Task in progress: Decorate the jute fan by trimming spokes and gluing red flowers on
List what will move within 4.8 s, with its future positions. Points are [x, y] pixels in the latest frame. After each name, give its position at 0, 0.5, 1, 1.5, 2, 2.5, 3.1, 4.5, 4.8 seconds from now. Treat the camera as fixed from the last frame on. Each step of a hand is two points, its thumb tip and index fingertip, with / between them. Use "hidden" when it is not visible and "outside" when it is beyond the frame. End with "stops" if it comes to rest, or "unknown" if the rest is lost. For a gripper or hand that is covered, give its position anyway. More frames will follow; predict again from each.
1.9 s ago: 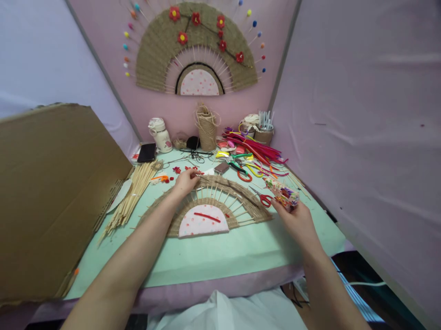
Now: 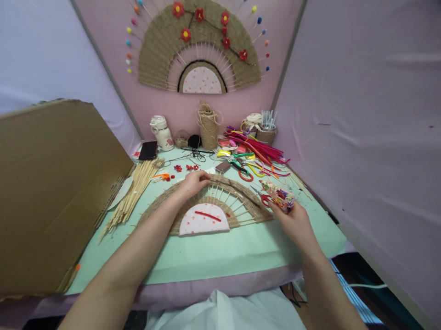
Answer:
floral-patterned glue gun: [279, 196] [281, 196] [282, 197] [282, 196] [284, 197] [287, 196] [301, 190] [282, 191] [283, 192]
short brown twig: [212, 181] [211, 173] [223, 175] [221, 173] [224, 176] [215, 172] [188, 177] [160, 173] [162, 175]
left hand: [210, 181]/[211, 180] [205, 173]/[208, 172] [219, 174]/[221, 174] [217, 173]/[219, 170] [220, 175]/[221, 175] [210, 170]/[212, 170] [185, 179]/[186, 177] [157, 176]/[158, 173] [159, 176]/[159, 174]
right hand: [270, 200]/[270, 196] [271, 200]/[272, 193] [273, 200]/[273, 194] [273, 201]/[273, 194] [274, 201]/[276, 195] [278, 200]/[278, 194] [290, 195]/[293, 193] [284, 196]/[288, 186] [290, 197]/[295, 187]

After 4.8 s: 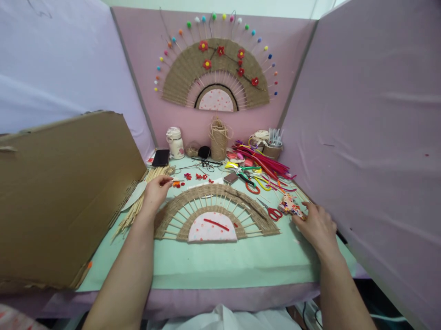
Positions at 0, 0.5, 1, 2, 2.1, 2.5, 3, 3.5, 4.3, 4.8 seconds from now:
short brown twig: [176, 181] [181, 182] [184, 183] [191, 186] [198, 185] [218, 188] [220, 189] [219, 189] [193, 173] [169, 168]
left hand: [173, 181]/[173, 180] [177, 182]/[177, 180] [178, 183]/[179, 182] [187, 186]/[189, 184] [193, 186]/[195, 185] [213, 188]/[216, 188] [215, 188]/[218, 189] [215, 189]/[217, 190] [190, 173]/[191, 171] [164, 171]/[165, 169]
right hand: [297, 212]/[303, 202] [270, 183]/[270, 176] [248, 197]/[246, 199] [247, 191]/[246, 193] [247, 191]/[246, 193] [246, 191]/[246, 193] [245, 192]/[244, 194] [250, 189]/[248, 190] [311, 174]/[309, 167] [275, 175]/[277, 175]

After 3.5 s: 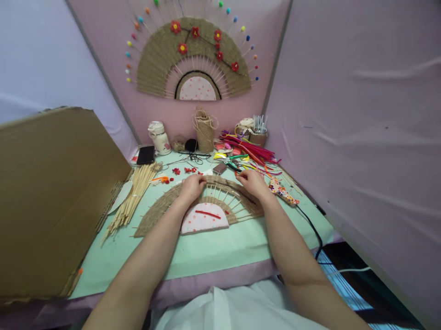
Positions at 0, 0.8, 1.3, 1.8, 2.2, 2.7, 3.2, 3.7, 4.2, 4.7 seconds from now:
short brown twig: [208, 181] [181, 167] [154, 165] [156, 166] [157, 166] [147, 164] [149, 163] [161, 163] hidden hidden
long forked brown twig: hidden hidden hidden hidden hidden hidden [177, 128] [203, 111] [206, 107] [210, 104]
left hand: [205, 181]/[207, 182] [177, 167]/[178, 165] [149, 168]/[150, 166] [150, 168]/[151, 166] [150, 168]/[153, 166] [139, 167]/[141, 164] [141, 166]/[143, 163] [153, 165]/[155, 163] [166, 154]/[167, 153] [202, 134]/[200, 136]
right hand: [238, 177]/[237, 179] [292, 156]/[290, 151] [261, 162]/[263, 161] [253, 166]/[255, 162] [248, 160]/[250, 156] [179, 157]/[180, 152] [176, 131]/[177, 130] [197, 116]/[198, 116] [201, 110]/[203, 111] [206, 103]/[209, 104]

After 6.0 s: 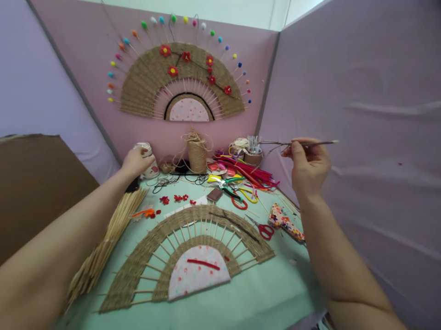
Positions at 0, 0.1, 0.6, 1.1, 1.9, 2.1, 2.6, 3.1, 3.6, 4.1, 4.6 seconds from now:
long forked brown twig: [293, 143] [290, 153] [202, 207] [179, 194] [173, 201] [176, 202] [187, 206] [199, 205] [192, 200] [177, 213] [179, 220]
left hand: [155, 159]/[150, 153] [165, 166]/[163, 165] [200, 210]/[203, 210] [182, 210]/[182, 206] [183, 211]/[169, 196] [186, 212]/[171, 196] [197, 219]/[181, 205] [198, 216]/[184, 206] [201, 217]/[197, 212] [154, 226]/[160, 225] [160, 238]/[165, 236]
right hand: [294, 142]/[294, 141] [290, 154]/[289, 150] [205, 227]/[192, 224] [211, 224]/[201, 223] [247, 193]/[241, 192] [247, 193]/[240, 192] [208, 230]/[208, 229] [212, 222]/[213, 225] [203, 235]/[205, 234] [225, 208]/[224, 209] [224, 210]/[223, 212]

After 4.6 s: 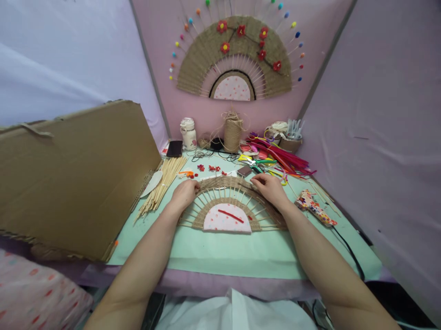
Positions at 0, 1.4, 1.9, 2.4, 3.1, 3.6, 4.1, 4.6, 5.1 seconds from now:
long forked brown twig: [212, 182] [201, 184] [202, 185] [201, 184] [200, 184] [200, 184] [199, 183] [196, 168] [191, 158]
left hand: [197, 190]/[200, 191] [184, 197]/[185, 197] [183, 197]/[185, 197] [184, 197]/[184, 197] [184, 197]/[184, 197] [183, 196]/[183, 196] [184, 196]/[184, 197] [186, 183]/[185, 184] [188, 176]/[185, 177]
right hand: [253, 179]/[251, 182] [253, 180]/[251, 182] [254, 179]/[253, 182] [254, 180]/[253, 182] [255, 179]/[253, 182] [255, 179]/[254, 181] [256, 177]/[255, 180] [270, 167]/[267, 168] [255, 170]/[258, 169]

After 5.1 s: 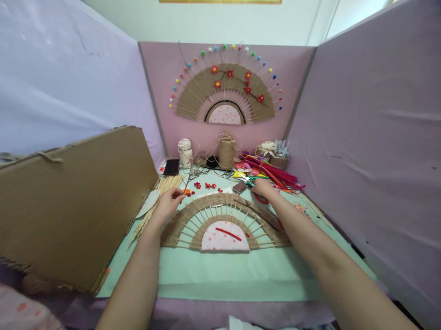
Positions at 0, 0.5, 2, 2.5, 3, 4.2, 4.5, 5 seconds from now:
green-handled cutters: [251, 182] [255, 172] [214, 198] [210, 200] [199, 201] [233, 183] [247, 180] [259, 184]
long forked brown twig: [189, 176] [187, 177] [185, 177] [183, 173] [181, 173] [225, 173] [243, 168] [208, 181]
left hand: [186, 194]/[183, 196] [186, 193]/[184, 195] [186, 193]/[183, 193] [180, 189]/[179, 189] [182, 189]/[180, 188] [228, 183]/[223, 182] [247, 180]/[241, 180] [203, 191]/[203, 192]
right hand: [249, 186]/[252, 185] [256, 176]/[257, 177] [224, 213]/[223, 210] [211, 221]/[208, 214] [201, 219]/[199, 215] [230, 190]/[230, 185] [243, 185]/[243, 179] [255, 187]/[255, 185]

